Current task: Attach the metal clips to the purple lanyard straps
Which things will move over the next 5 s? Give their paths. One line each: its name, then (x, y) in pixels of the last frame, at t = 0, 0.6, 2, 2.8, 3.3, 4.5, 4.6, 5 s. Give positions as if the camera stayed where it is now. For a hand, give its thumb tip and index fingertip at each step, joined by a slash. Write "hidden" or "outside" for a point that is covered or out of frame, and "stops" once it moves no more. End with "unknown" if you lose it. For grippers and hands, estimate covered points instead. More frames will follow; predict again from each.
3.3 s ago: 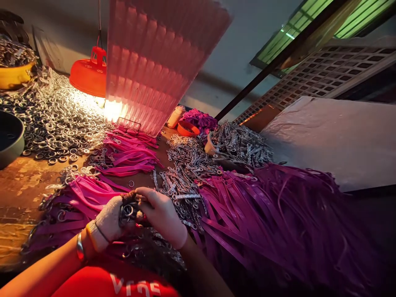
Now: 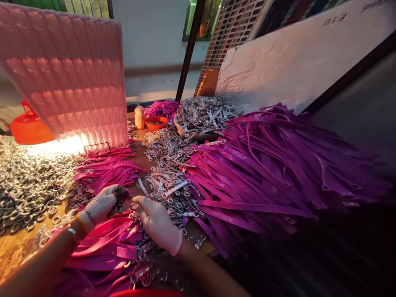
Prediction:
handful of metal rings: hidden hidden (106, 244) (106, 270) hidden hidden hidden hidden
silver metal clip: (134, 206) (123, 228) hidden hidden hidden hidden hidden hidden
silver metal clip: hidden hidden (137, 183) (129, 209) (118, 242) (135, 208) stops
purple lanyard strap: (119, 214) (106, 222) hidden hidden hidden hidden hidden hidden
purple lanyard strap: hidden hidden hidden hidden hidden (118, 179) (122, 179) (120, 190)
left hand: (129, 190)/(129, 196) (120, 243)/(123, 241) (109, 224)/(120, 216) (120, 268)/(122, 255) (117, 244)/(119, 247) (122, 183)/(123, 190) (127, 178)/(125, 183) (123, 196)/(125, 197)
right hand: (137, 207)/(131, 202) (127, 229)/(126, 227) (140, 184)/(139, 184) (119, 251)/(107, 248) (121, 245)/(115, 233) (136, 208)/(134, 199) (135, 210)/(132, 202) (135, 210)/(130, 202)

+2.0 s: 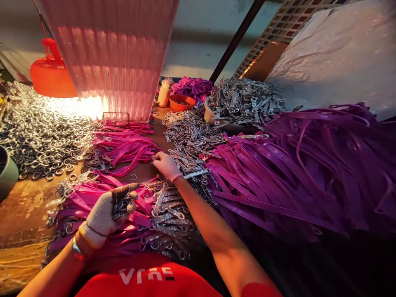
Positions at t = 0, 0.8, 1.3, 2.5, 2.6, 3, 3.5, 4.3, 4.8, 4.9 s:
handful of metal rings: (122, 206) (124, 228) hidden hidden hidden hidden hidden hidden hidden (95, 202)
silver metal clip: (153, 158) (146, 180) (138, 207) (154, 180) (151, 183) (153, 181) (135, 202) (148, 201) (156, 201) hidden
purple lanyard strap: hidden hidden hidden (137, 150) (139, 150) (139, 161) (132, 180) (130, 182) (119, 191) (127, 191)
left hand: (126, 190)/(136, 185) (137, 228)/(140, 219) (139, 209)/(138, 212) (140, 154)/(139, 161) (144, 151)/(141, 155) (141, 167)/(142, 168) (129, 210)/(134, 210) (129, 218)/(135, 217) (81, 195)/(93, 184) (102, 194)/(110, 182)
right hand: (156, 160)/(153, 159) (137, 215)/(125, 210) (141, 210)/(134, 199) (156, 181)/(153, 172) (155, 182)/(150, 174) (155, 182)/(150, 174) (143, 205)/(135, 200) (136, 215)/(140, 208) (150, 207)/(157, 201) (172, 188)/(170, 181)

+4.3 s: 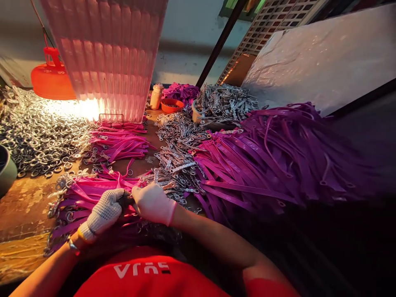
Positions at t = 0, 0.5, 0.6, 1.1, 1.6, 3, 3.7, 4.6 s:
handful of metal rings: hidden hidden (96, 190) (122, 204) (118, 215) hidden hidden hidden
silver metal clip: hidden hidden hidden (141, 179) (129, 189) (142, 180) (140, 179) hidden
purple lanyard strap: (127, 173) (118, 181) (125, 180) hidden hidden hidden hidden hidden
purple lanyard strap: hidden hidden (119, 171) (119, 171) (119, 171) (119, 166) (131, 175) (109, 182)
left hand: (127, 204)/(132, 204) (83, 185)/(94, 175) (102, 183)/(109, 173) (132, 187)/(137, 185) (131, 193)/(128, 208) (138, 161)/(137, 160) (132, 180)/(137, 169) (133, 204)/(138, 200)
right hand: (133, 203)/(137, 197) (146, 194)/(152, 190) (164, 179)/(163, 174) (147, 178)/(142, 176) (131, 190)/(127, 192) (145, 183)/(142, 181) (142, 180)/(136, 176) (143, 196)/(135, 188)

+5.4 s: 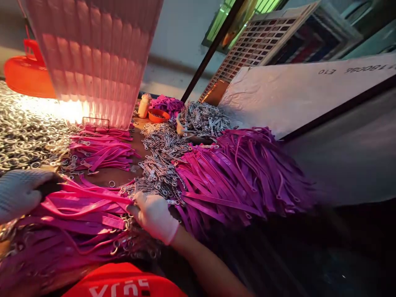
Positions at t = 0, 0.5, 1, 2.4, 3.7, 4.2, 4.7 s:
handful of metal rings: hidden (108, 205) (106, 219) hidden hidden hidden hidden
silver metal clip: hidden hidden (125, 188) (125, 196) (116, 197) hidden hidden
purple lanyard strap: hidden hidden hidden (131, 151) (99, 178) (93, 182) (109, 191)
right hand: (125, 211)/(136, 204) (149, 161)/(148, 162) (130, 182)/(127, 179) (127, 197)/(127, 203) (117, 201)/(115, 187) (110, 214)/(116, 206) (146, 168)/(147, 165)

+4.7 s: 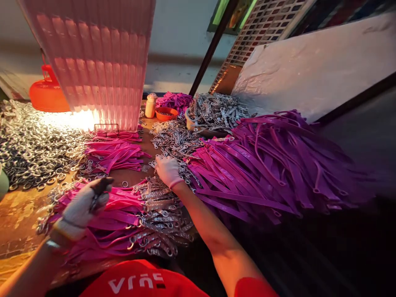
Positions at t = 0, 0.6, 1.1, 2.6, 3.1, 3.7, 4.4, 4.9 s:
handful of metal rings: hidden hidden (109, 221) hidden hidden hidden hidden (85, 203)
silver metal clip: hidden (121, 192) (128, 195) hidden hidden (130, 195) (137, 208) hidden
purple lanyard strap: hidden hidden hidden hidden (100, 179) (98, 188) (106, 185) (115, 192)
left hand: (108, 186)/(110, 187) (126, 186)/(126, 187) (122, 199)/(123, 208) unknown
right hand: (157, 167)/(158, 164) (123, 198)/(116, 191) (131, 196)/(119, 186) unknown

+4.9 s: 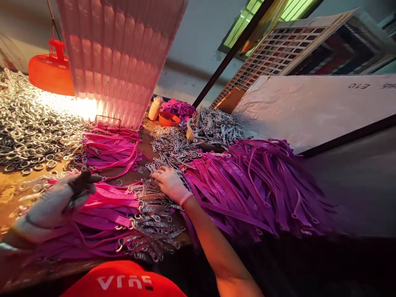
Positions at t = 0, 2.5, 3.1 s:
left hand: (92, 179)/(100, 180) (152, 145)/(150, 145) (124, 197)/(121, 205)
right hand: (156, 183)/(152, 180) (135, 193)/(130, 194) (134, 196)/(129, 190)

